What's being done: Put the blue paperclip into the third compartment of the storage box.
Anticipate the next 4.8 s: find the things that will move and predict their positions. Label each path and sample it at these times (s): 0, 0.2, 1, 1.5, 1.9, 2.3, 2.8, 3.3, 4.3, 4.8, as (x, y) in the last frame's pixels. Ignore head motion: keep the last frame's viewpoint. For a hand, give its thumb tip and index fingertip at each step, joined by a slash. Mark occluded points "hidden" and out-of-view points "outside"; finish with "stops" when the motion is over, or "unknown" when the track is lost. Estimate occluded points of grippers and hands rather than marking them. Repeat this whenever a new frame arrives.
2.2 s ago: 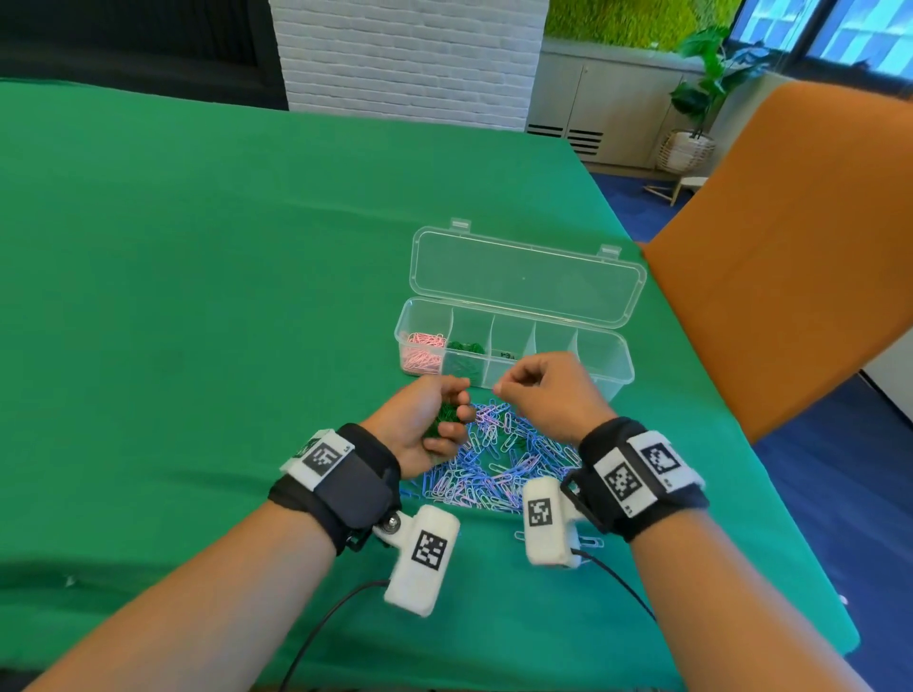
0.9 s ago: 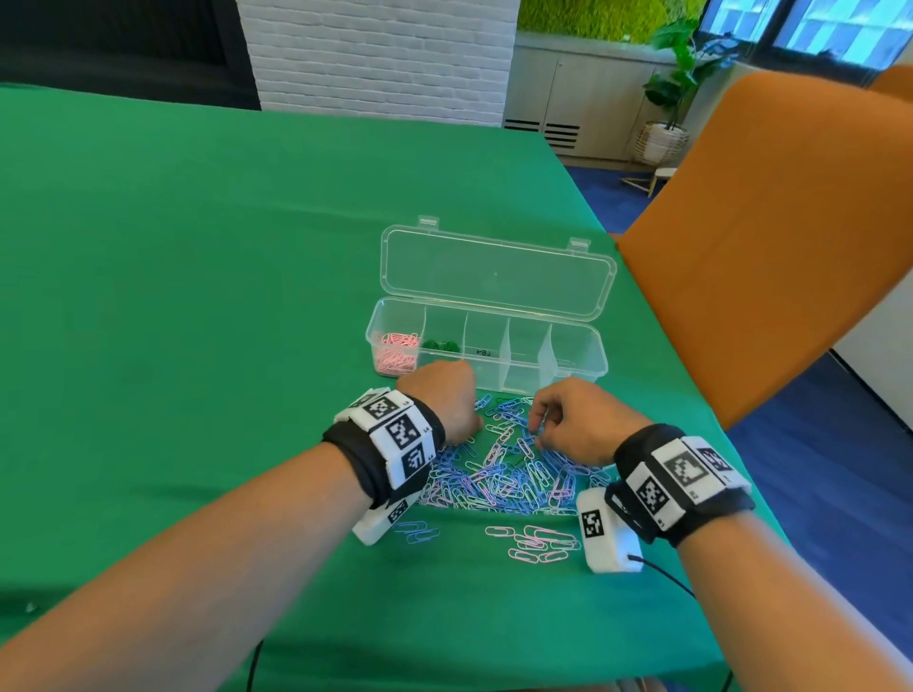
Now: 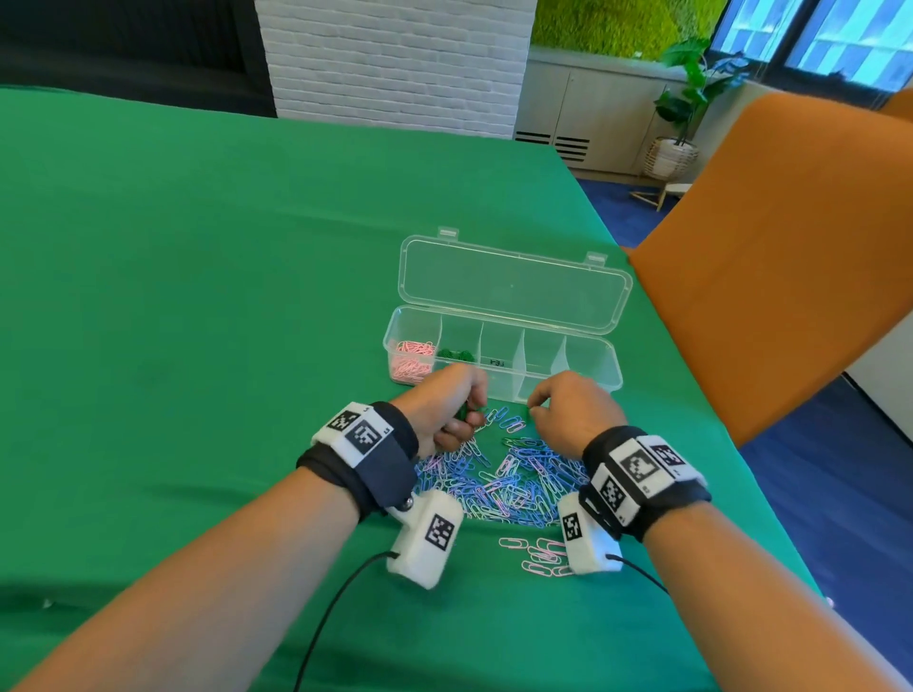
bunch of green paperclips: (462, 412) (473, 417) hidden hidden hidden hidden hidden hidden hidden (460, 353)
left hand: (478, 404)/(472, 396) (483, 409)/(481, 403) (508, 437)/(500, 442) (512, 450)/(503, 445) (499, 425)/(497, 436) (476, 412)/(477, 427) (489, 417)/(494, 426) (498, 399)/(482, 417) (458, 257)/(463, 276) (443, 246)/(482, 286)
right hand: (534, 403)/(526, 413) (522, 415)/(521, 407) (543, 429)/(548, 436) (534, 446)/(537, 446) (543, 442)/(545, 437) (520, 423)/(507, 396) (502, 430)/(507, 441) (483, 420)/(490, 430) (526, 379)/(526, 394) (529, 380)/(529, 397)

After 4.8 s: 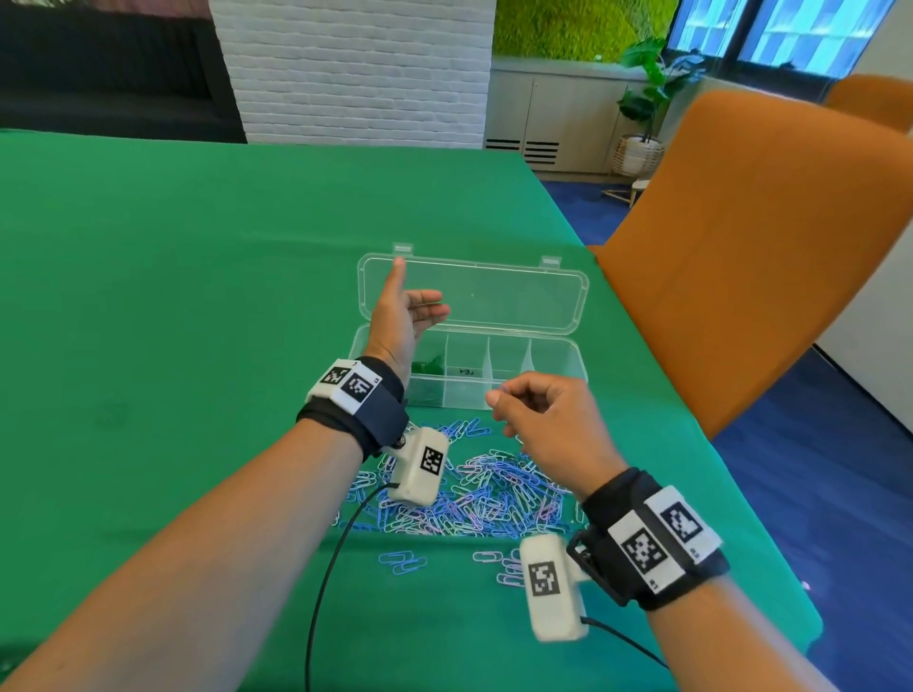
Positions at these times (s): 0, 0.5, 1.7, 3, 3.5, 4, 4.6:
left hand: (398, 263)/(441, 300) (358, 329)/(366, 337) (428, 382)/(446, 404) (469, 488)/(474, 479) (496, 480)/(497, 471) (492, 476)/(485, 472) (455, 402)/(441, 413)
right hand: (491, 391)/(492, 408) (500, 433)/(512, 441) (431, 405)/(429, 406) (508, 488)/(504, 484) (523, 456)/(518, 466) (524, 428)/(525, 432) (486, 390)/(485, 389)

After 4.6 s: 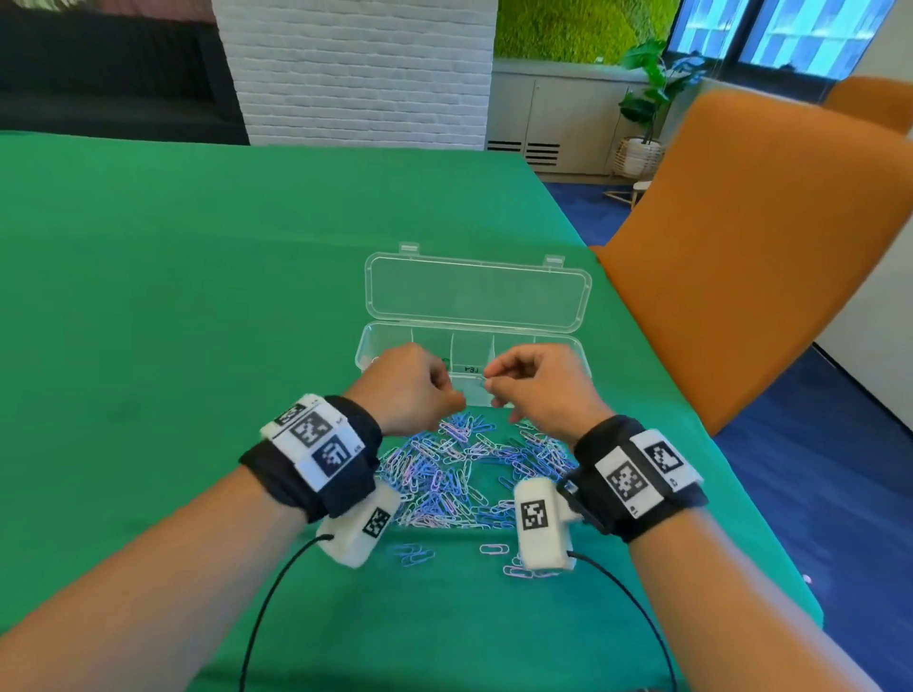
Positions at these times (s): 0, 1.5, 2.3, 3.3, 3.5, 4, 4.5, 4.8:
left hand: (461, 398)/(447, 408) (403, 491)/(405, 480) (382, 466)/(394, 462) (386, 441)/(394, 433) (365, 440)/(379, 430) (375, 438)/(387, 436) (410, 469)/(418, 456) (371, 481)/(383, 458)
right hand: (491, 387)/(490, 385) (414, 497)/(412, 500) (454, 503)/(442, 502) (465, 499)/(460, 509) (461, 487)/(454, 492) (473, 464)/(472, 464) (481, 483)/(479, 488) (438, 508)/(439, 516)

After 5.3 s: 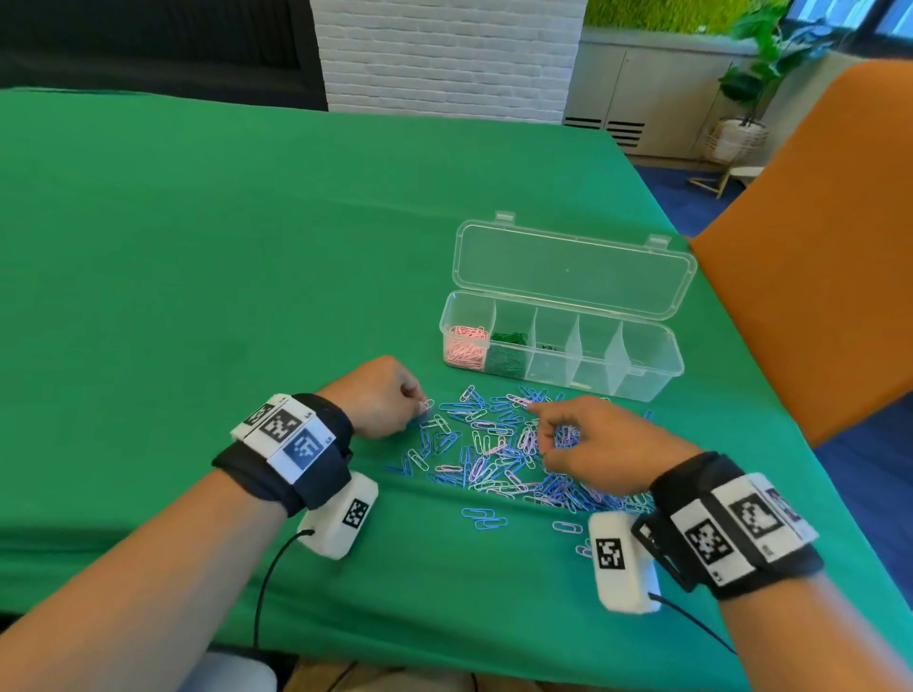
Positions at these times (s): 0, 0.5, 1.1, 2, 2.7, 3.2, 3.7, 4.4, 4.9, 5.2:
left hand: (427, 402)/(429, 413) (443, 458)/(431, 444) (507, 321)/(506, 332) (598, 460)/(584, 445) (550, 474)/(524, 464) (541, 440)/(541, 432) (530, 424)/(531, 421) (526, 429)/(517, 440) (545, 448)/(515, 415) (525, 436)/(519, 439)
right hand: (547, 453)/(549, 459) (525, 443)/(529, 447) (540, 308)/(543, 320) (599, 486)/(642, 471) (607, 481)/(610, 467) (558, 449)/(577, 450) (605, 439)/(609, 434) (559, 401)/(563, 405) (574, 401)/(578, 406) (573, 405)/(576, 412)

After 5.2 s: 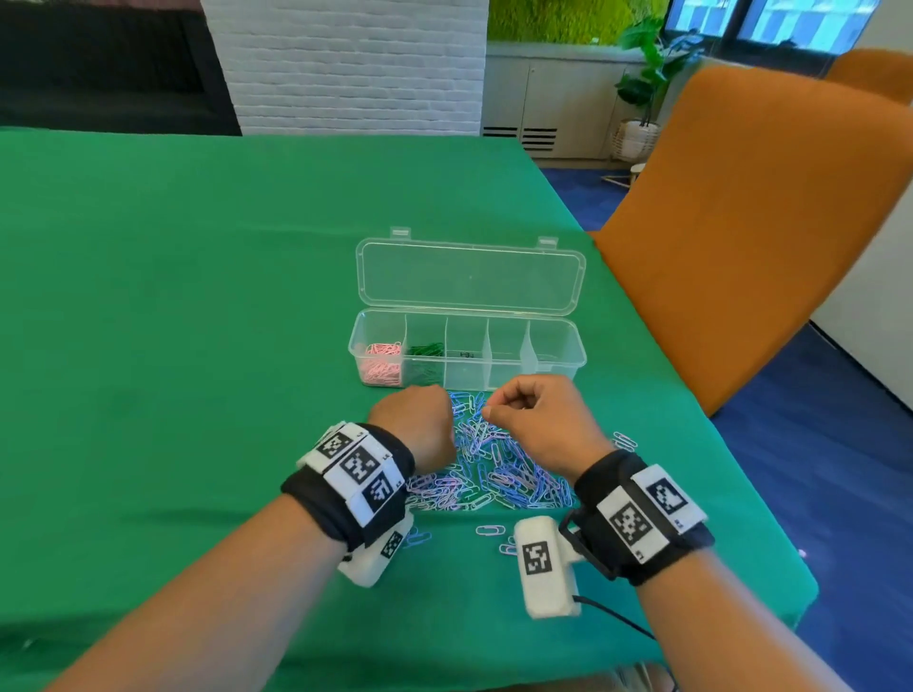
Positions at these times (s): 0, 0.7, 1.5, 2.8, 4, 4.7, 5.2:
bunch of blue paperclips: hidden (389, 420) (403, 435) hidden hidden hidden (326, 413)
left hand: (445, 445)/(440, 449) (398, 396)/(397, 406) (404, 391)/(431, 408) (365, 380)/(367, 401) (399, 419)/(373, 431) (366, 374)/(364, 407) (334, 382)/(325, 397)
right hand: (483, 409)/(487, 415) (432, 405)/(433, 414) (410, 401)/(422, 412) (408, 446)/(426, 444) (424, 445)/(428, 445) (433, 438)/(445, 434) (352, 382)/(378, 402)

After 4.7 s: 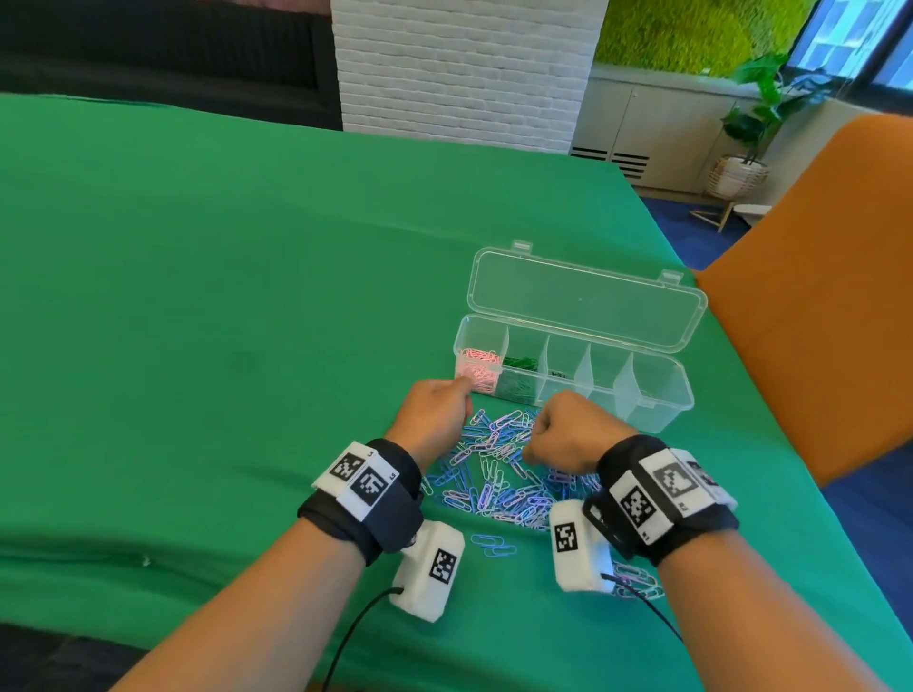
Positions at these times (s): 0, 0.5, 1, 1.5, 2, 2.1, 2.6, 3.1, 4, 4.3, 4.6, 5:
bunch of blue paperclips: hidden (427, 409) hidden hidden hidden (396, 415) (398, 403) (400, 389) (418, 445) (428, 441) hidden hidden
left hand: (470, 378)/(467, 410) (436, 380)/(431, 394) (407, 353)/(400, 371) (411, 386)/(403, 406) (435, 382)/(407, 410) (443, 440)/(420, 445) (412, 479)/(399, 478) (409, 381)/(403, 387) (436, 422)/(433, 426) (447, 411)/(441, 420) (448, 399)/(426, 421) (456, 466)/(441, 468)
right hand: (524, 453)/(541, 453) (460, 384)/(485, 408) (427, 479)/(468, 470) (456, 437)/(477, 442) (454, 480)/(484, 478) (456, 487)/(484, 471) (469, 467)/(476, 474) (485, 464)/(468, 471) (466, 445)/(476, 455) (467, 415)/(486, 435) (488, 476)/(496, 483) (487, 484)/(483, 489)

